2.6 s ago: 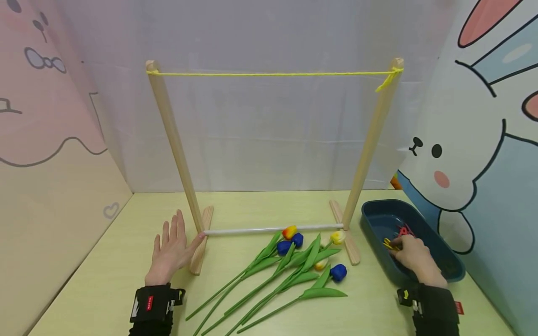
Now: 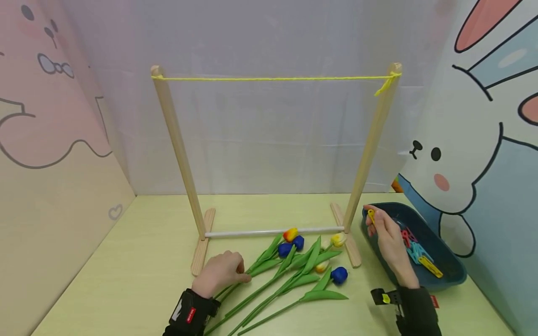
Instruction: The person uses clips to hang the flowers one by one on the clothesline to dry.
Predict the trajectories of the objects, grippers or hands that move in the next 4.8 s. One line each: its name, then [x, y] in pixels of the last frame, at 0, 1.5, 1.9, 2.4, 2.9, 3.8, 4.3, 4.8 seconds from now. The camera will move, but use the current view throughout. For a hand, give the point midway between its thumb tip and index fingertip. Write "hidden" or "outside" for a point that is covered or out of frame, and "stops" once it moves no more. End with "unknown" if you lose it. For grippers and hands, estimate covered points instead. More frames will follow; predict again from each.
orange-yellow tulip: [253, 267] [241, 237] [234, 213] [224, 203] [227, 205] [213, 219] [212, 208] [208, 197]
yellow clothespin: [372, 216] [368, 214] [368, 214] [367, 215] [366, 215] [363, 214] [347, 206] [323, 178]
left hand: [246, 281] [232, 250] [228, 228] [220, 218] [210, 213] [196, 209] [200, 198] [201, 183]
right hand: [368, 210] [364, 214] [364, 214] [364, 215] [363, 215] [361, 216] [342, 206] [320, 177]

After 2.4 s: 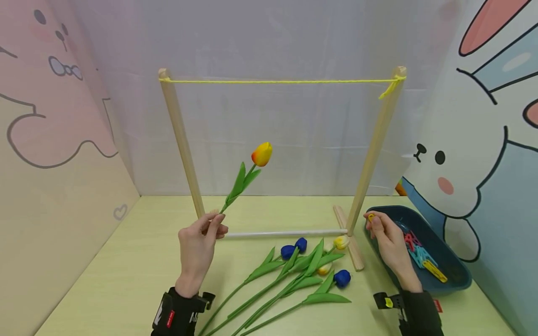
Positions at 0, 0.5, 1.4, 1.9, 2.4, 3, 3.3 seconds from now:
orange-yellow tulip: [228, 203] [230, 206] [217, 219] [216, 209] [212, 197] [209, 183] hidden
yellow clothespin: [371, 217] [369, 217] [367, 216] [351, 208] [326, 179] [287, 143] hidden
left hand: [223, 218] [214, 213] [201, 210] [204, 198] [206, 183] [204, 166] unknown
right hand: [367, 217] [366, 217] [364, 218] [345, 208] [324, 179] [289, 145] unknown

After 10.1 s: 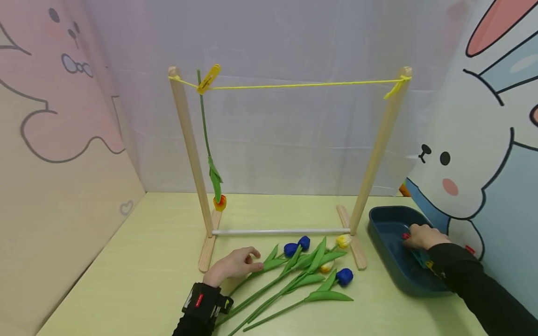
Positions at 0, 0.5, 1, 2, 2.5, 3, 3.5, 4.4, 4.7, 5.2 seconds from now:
blue tulip: [250, 276] [250, 276] [250, 276] [250, 276] [250, 276] [250, 276] [250, 276] [247, 277] [242, 270] [240, 247]
red clothespin: [408, 237] [407, 227] [401, 221] [384, 207] [363, 211] [360, 209] [357, 213] [364, 215] [366, 215] [369, 212]
left hand: [261, 263] [261, 263] [261, 263] [261, 264] [262, 264] [262, 265] [259, 273] [238, 281] [232, 274] [231, 256]

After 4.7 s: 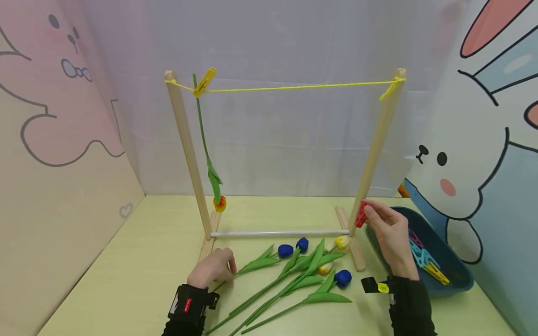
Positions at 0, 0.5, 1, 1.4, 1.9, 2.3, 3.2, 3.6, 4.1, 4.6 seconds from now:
blue tulip: [240, 272] [238, 249] [236, 237] [232, 229] [225, 220] [222, 213] [226, 222] [227, 225] [226, 226] [233, 228]
left hand: [230, 276] [229, 258] [226, 246] [222, 236] [215, 222] [212, 212] [214, 217] [217, 218] [218, 214] [230, 213]

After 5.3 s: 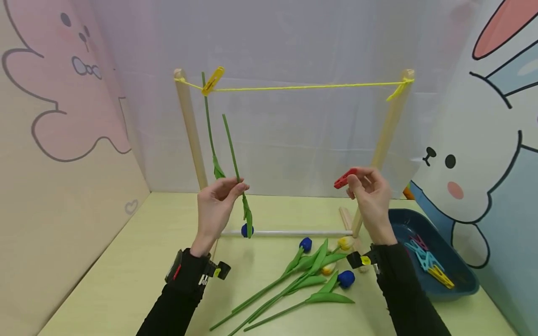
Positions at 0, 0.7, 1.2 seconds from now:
blue tulip: [244, 196] [245, 171] [245, 165]
red clothespin: [345, 178] [312, 121] [272, 82]
left hand: [244, 185] [246, 159] [246, 150]
right hand: [348, 173] [315, 113] [278, 68]

